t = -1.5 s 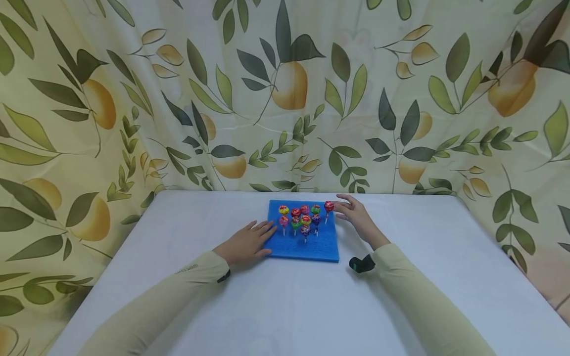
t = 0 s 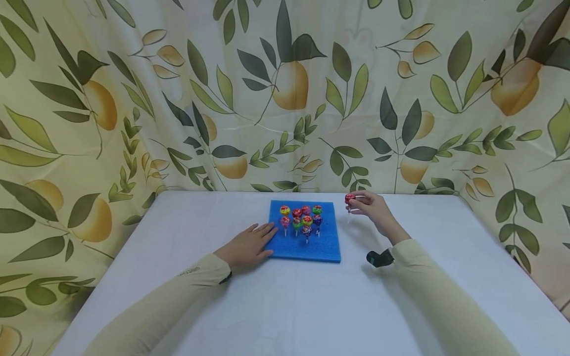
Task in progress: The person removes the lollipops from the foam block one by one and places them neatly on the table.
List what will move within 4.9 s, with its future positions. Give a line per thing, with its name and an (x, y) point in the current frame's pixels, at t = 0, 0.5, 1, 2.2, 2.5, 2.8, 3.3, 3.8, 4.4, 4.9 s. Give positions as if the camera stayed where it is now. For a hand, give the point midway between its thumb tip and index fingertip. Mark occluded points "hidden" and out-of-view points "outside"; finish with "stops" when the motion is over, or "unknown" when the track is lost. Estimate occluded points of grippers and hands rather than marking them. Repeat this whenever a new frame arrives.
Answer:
red lollipop: (349, 199) (380, 210) (401, 219) (360, 224) stops
right hand: (359, 196) (389, 209) (409, 217) (369, 225) (370, 227) (378, 228) (389, 229) (395, 224) (380, 210) (343, 217)

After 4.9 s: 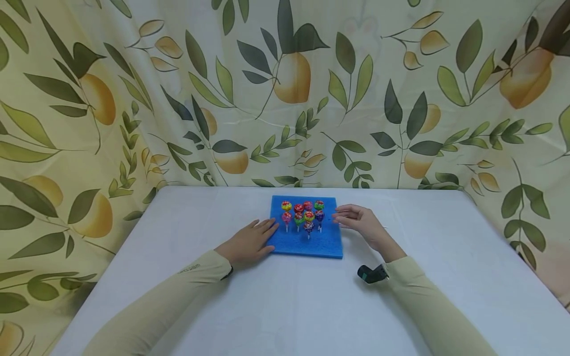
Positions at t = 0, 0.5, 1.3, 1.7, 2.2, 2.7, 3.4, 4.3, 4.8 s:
purple lollipop: (320, 216) (320, 216) (320, 218) (319, 214) (320, 210) (340, 215) (371, 229) (364, 234) (367, 234)
right hand: (346, 213) (332, 219) (330, 224) (328, 218) (333, 212) (356, 215) (386, 232) (382, 236) (396, 235)

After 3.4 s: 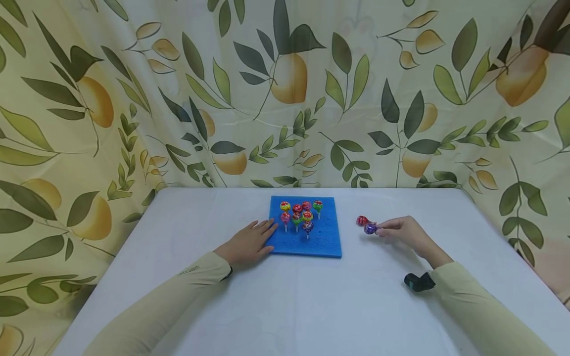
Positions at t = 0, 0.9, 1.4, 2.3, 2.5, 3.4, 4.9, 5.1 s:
right hand: (385, 231) (381, 235) (395, 234) (395, 234) (396, 233) (376, 212) (318, 218) (318, 218)

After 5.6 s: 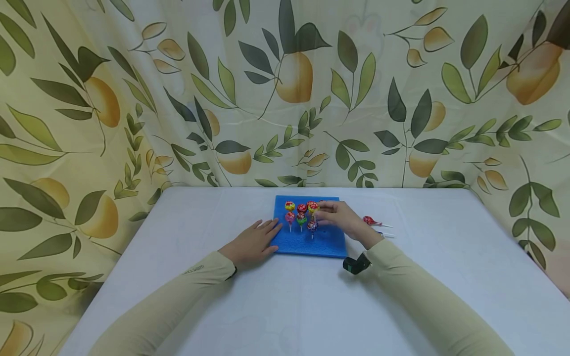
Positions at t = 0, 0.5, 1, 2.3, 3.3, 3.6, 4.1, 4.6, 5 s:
yellow lollipop: (313, 207) (319, 202) (327, 208) (366, 198) (365, 210) stops
right hand: (325, 210) (331, 205) (341, 208) (385, 196) (383, 206) (386, 207) (399, 210) stops

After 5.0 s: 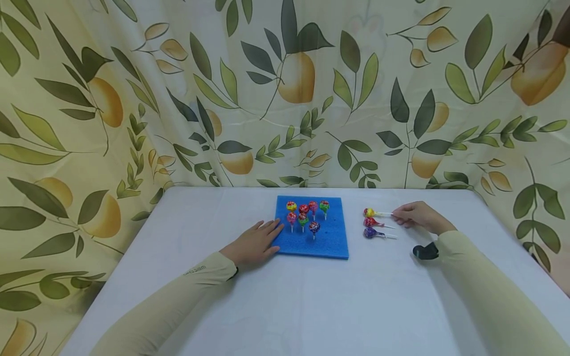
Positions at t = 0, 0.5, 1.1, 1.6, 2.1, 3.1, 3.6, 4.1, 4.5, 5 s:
green lollipop: (324, 206) (324, 206) (324, 206) (324, 206) (324, 206) (324, 206) (324, 206) (325, 198) (328, 192) (348, 192)
right hand: (402, 214) (404, 212) (401, 197) (375, 196) (346, 201) (336, 208) (334, 212) (335, 204) (339, 198) (360, 198)

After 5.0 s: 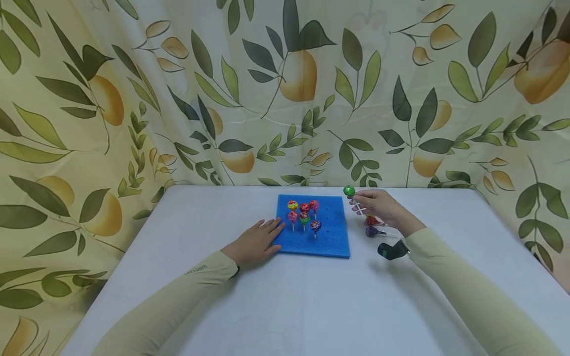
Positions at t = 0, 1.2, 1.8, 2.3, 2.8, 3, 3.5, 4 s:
green lollipop: (349, 191) (378, 238) (372, 245) stops
right hand: (362, 197) (395, 244) (389, 249) (393, 247) (402, 248) (406, 248) (411, 245) (420, 228)

